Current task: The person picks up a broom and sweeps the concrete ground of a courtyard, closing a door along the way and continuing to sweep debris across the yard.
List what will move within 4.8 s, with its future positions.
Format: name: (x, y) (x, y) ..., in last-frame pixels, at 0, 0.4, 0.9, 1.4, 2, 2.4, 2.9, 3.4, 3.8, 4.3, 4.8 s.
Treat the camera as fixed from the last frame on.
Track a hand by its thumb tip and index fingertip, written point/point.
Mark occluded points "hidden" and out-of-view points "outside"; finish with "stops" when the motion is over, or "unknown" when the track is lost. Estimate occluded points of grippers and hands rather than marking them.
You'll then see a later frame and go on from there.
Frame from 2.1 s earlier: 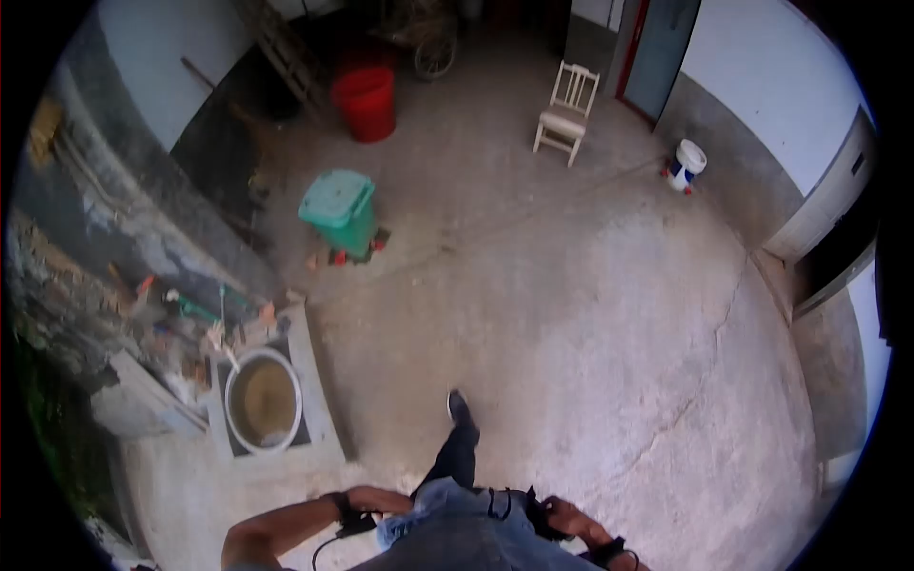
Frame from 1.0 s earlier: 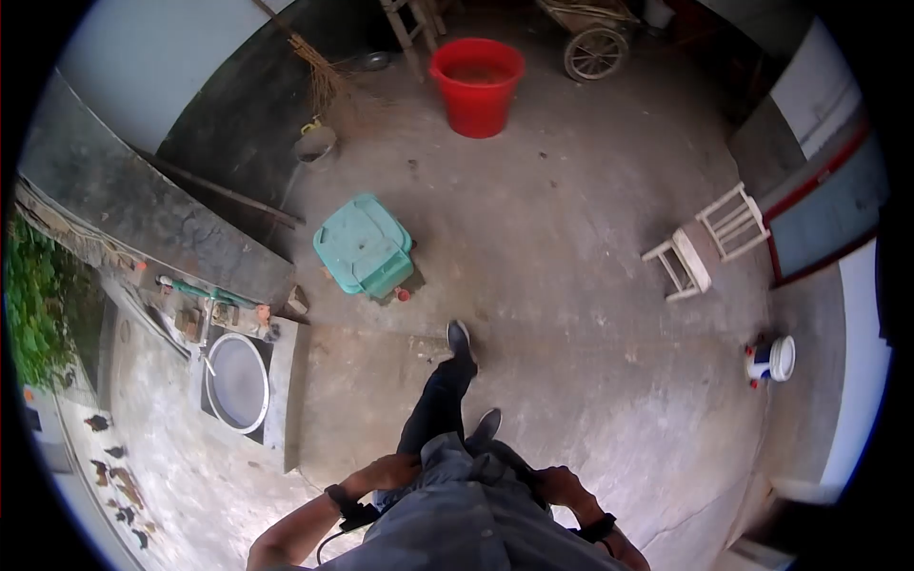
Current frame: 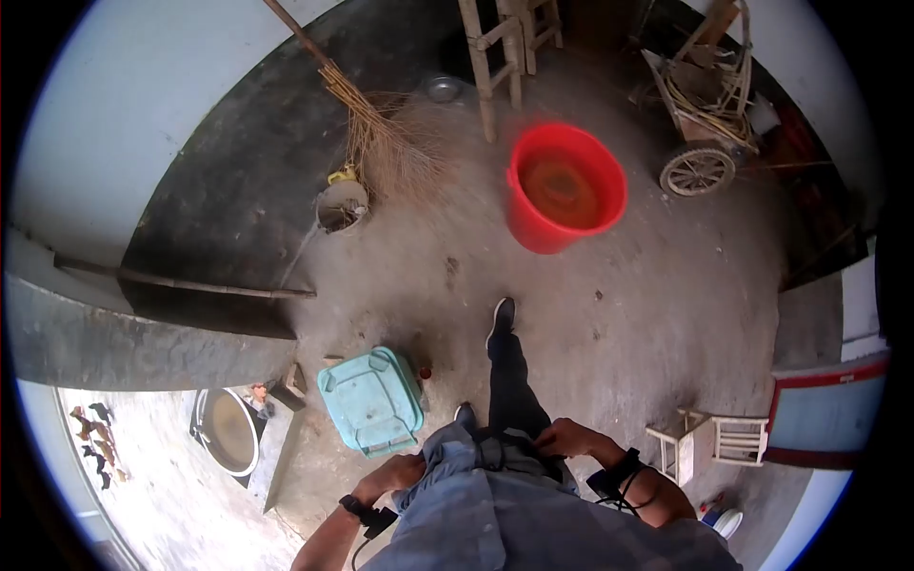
long-handled straw broom: (337, 83) (337, 83) (337, 83) (337, 83) (348, 97) (337, 40) (374, 236) (473, 343) (519, 466) (401, 460) (566, 484)
left hand: (427, 466)/(427, 466) (424, 329)/(426, 336) (326, 113)/(327, 116) (301, 35)/(286, 38) (328, 31)/(325, 37) (319, 0)/(314, 5) (330, 218)/(310, 253) (507, 501)/(545, 497) unknown
right hand: (540, 452)/(535, 447) (541, 299)/(538, 298) (507, 202)/(502, 201) (465, 179)/(480, 176) (489, 162)/(489, 160) (518, 176)/(509, 178) (555, 238)/(546, 246) (620, 280)/(611, 277) (620, 269)/(612, 267) (686, 261)/(665, 254) (590, 480)/(578, 479)

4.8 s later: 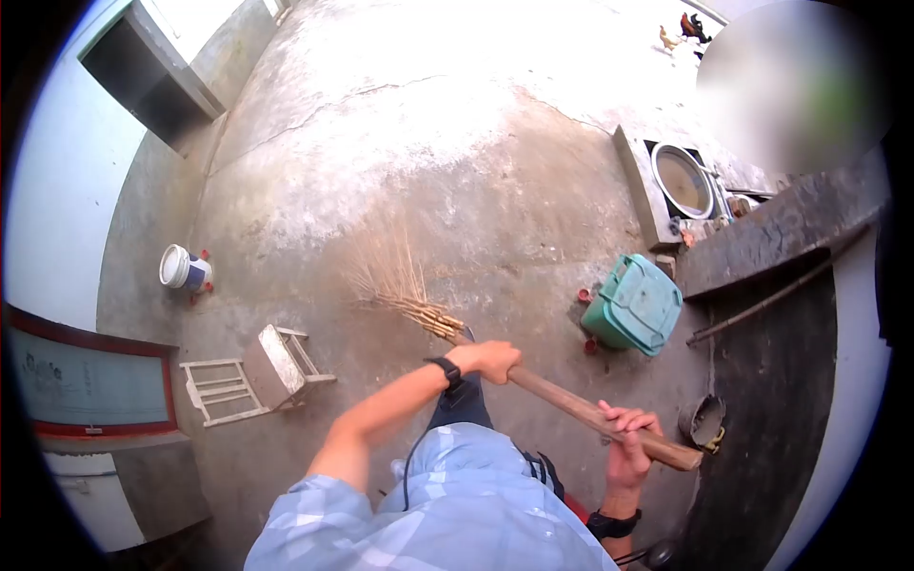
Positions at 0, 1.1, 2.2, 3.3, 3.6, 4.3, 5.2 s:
long-handled straw broom: (454, 331) (521, 131) (466, 116) (454, 167) (454, 175) (498, 123) (509, 104)
left hand: (503, 376)/(510, 375) (548, 131)/(548, 134) (492, 107)/(493, 107) (454, 134)/(448, 129) (441, 150)/(438, 145) (493, 97)/(488, 94) (506, 78)/(504, 76)
right hand: (635, 435)/(638, 426) (609, 81)/(617, 85) (535, 10)/(539, 9) (271, 84)/(260, 92) (259, 67)/(256, 70) outside outside

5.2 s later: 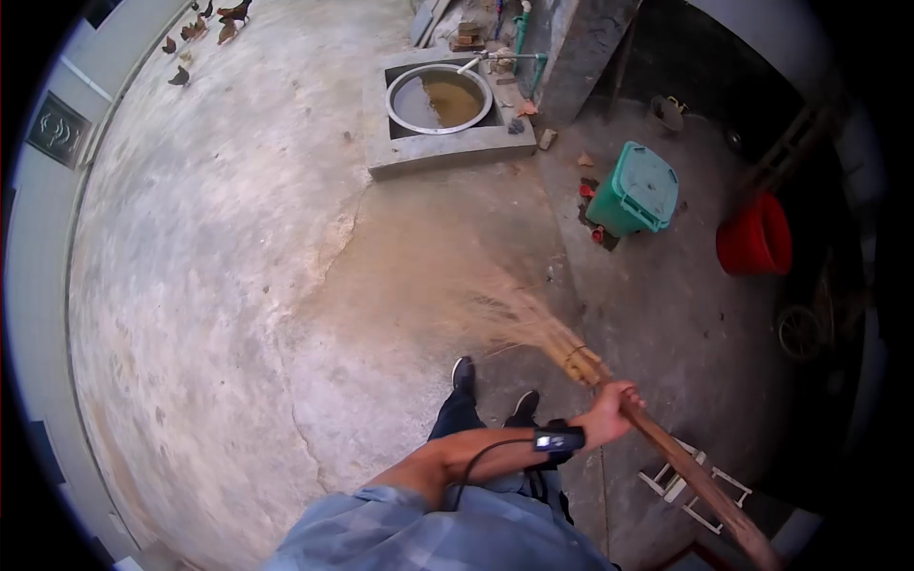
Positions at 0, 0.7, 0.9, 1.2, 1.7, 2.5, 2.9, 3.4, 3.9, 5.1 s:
long-handled straw broom: (581, 364) (341, 386) (402, 433) (537, 493) (352, 502) (384, 458) (244, 427) (378, 399) (382, 311) (261, 280)
left hand: (626, 380)/(623, 384) (373, 373)/(373, 372) (434, 415)/(436, 418) (568, 496)/(565, 501) (385, 487)/(386, 485) (438, 457)/(435, 458) (278, 420)/(279, 422) (419, 416)/(422, 417) (464, 347)/(470, 351) (308, 298)/(302, 308)

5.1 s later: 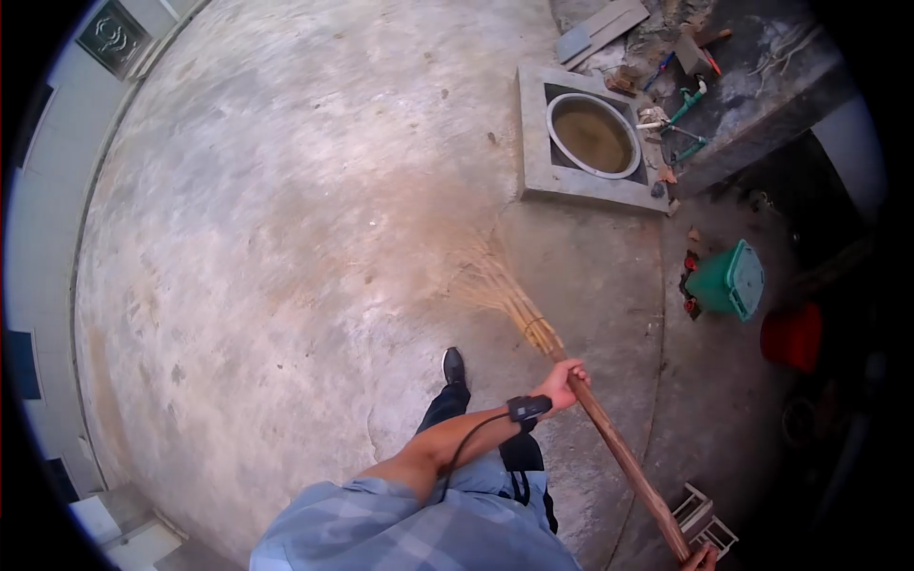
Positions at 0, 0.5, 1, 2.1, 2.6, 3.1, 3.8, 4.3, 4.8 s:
long-handled straw broom: (541, 335) (342, 275) (295, 434) (338, 341) (318, 310) (388, 427) (367, 65) (329, 228) (313, 155)
left hand: (579, 359)/(570, 368) (374, 284)/(378, 291) (334, 408)/(338, 415) (390, 282)/(392, 282) (372, 252)/(376, 255) (422, 396)/(422, 397) (423, 62)/(427, 63) (378, 209)/(382, 212) (379, 118)/(379, 120)
right hand: (707, 540)/(699, 548) (534, 383)/(534, 390) (495, 318)/(502, 322) (459, 154)/(455, 149) (563, 76)/(553, 68) (374, 228)/(370, 232) outside (444, 31)/(440, 34) outside

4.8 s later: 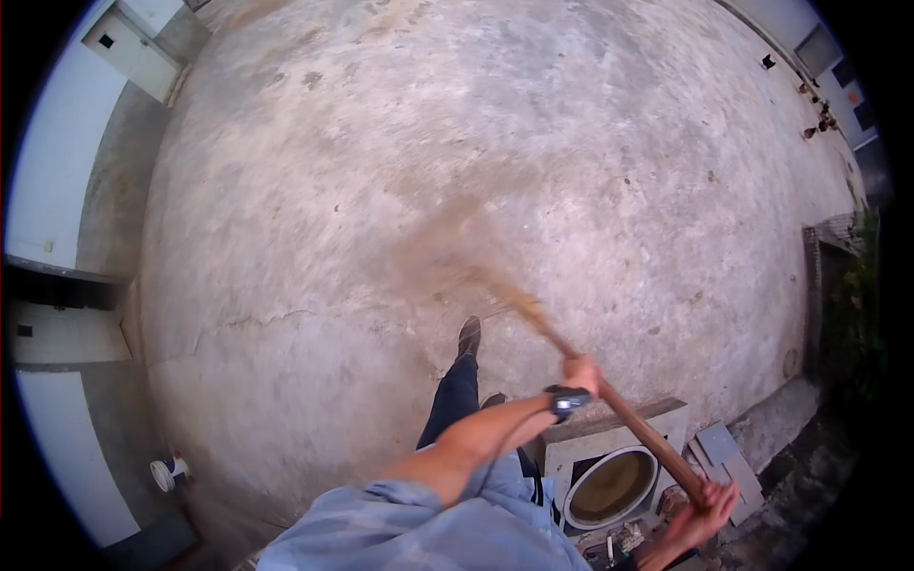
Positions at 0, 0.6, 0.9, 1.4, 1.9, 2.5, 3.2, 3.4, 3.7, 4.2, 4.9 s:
long-handled straw broom: (530, 308) (531, 238) (331, 329) (213, 395) (315, 220) (355, 183) (409, 252) (509, 213) (514, 179) (245, 224) (180, 226)
left hand: (589, 360)/(587, 360) (604, 311)/(597, 311) (417, 335)/(416, 340) (262, 371)/(264, 375) (375, 261)/(375, 260) (418, 249)/(414, 247) (490, 319)/(491, 321) (540, 293)/(541, 299) (558, 272)/(555, 272) (314, 230)/(315, 235) (230, 224)/(229, 227)
right hand: (724, 488)/(725, 479) (721, 483)/(728, 479) (582, 369)/(580, 362) (273, 353)/(262, 337) (371, 350)/(385, 326) (445, 400)/(458, 364) (551, 437)/(561, 405) (513, 432)/(531, 409) (544, 442)/(562, 410) (356, 240)/(348, 216) (216, 177)/(216, 169)

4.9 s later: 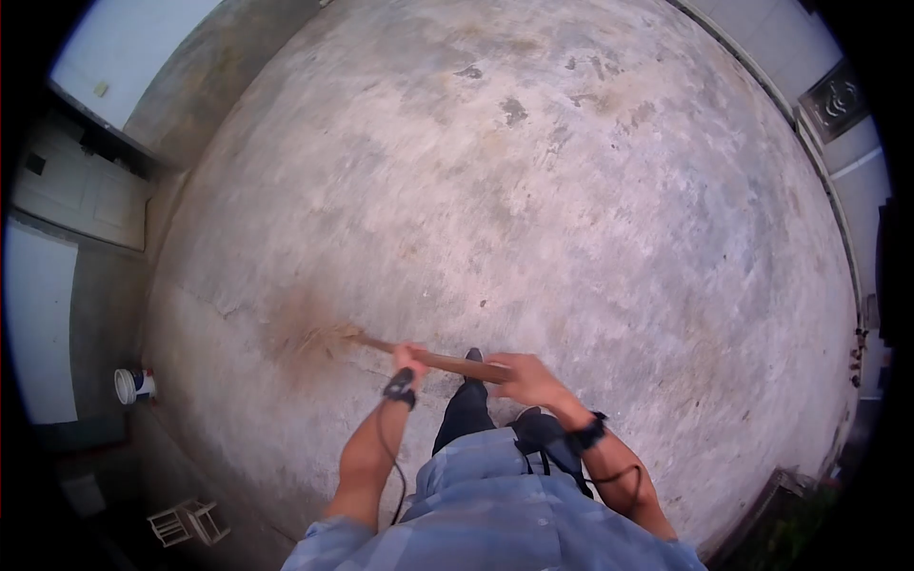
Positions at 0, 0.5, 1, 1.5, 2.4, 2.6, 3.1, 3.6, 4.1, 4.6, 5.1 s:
long-handled straw broom: (348, 334) (630, 294) (600, 210) (334, 154) (546, 111) (603, 127) (551, 105) (519, 142) (688, 245) (607, 115) (465, 35)
left hand: (411, 341)/(410, 348) (627, 379)/(622, 378) (622, 310)/(617, 306) (395, 188)/(394, 193) (554, 174)/(548, 177) (592, 194)/(587, 198) (552, 175)/(546, 178) (520, 218)/(516, 219) (652, 311)/(649, 312) (611, 198)/(606, 197) (468, 80)/(467, 79)
right hand: (499, 395)/(493, 364) (601, 481)/(610, 466) (632, 429)/(640, 402) (484, 193)/(471, 174) (531, 188)/(551, 192) (543, 190)/(571, 198) (573, 244)/(588, 224) (597, 242)/(599, 223) (628, 307)/(644, 320) (635, 255)/(641, 242) (546, 57)/(538, 55)

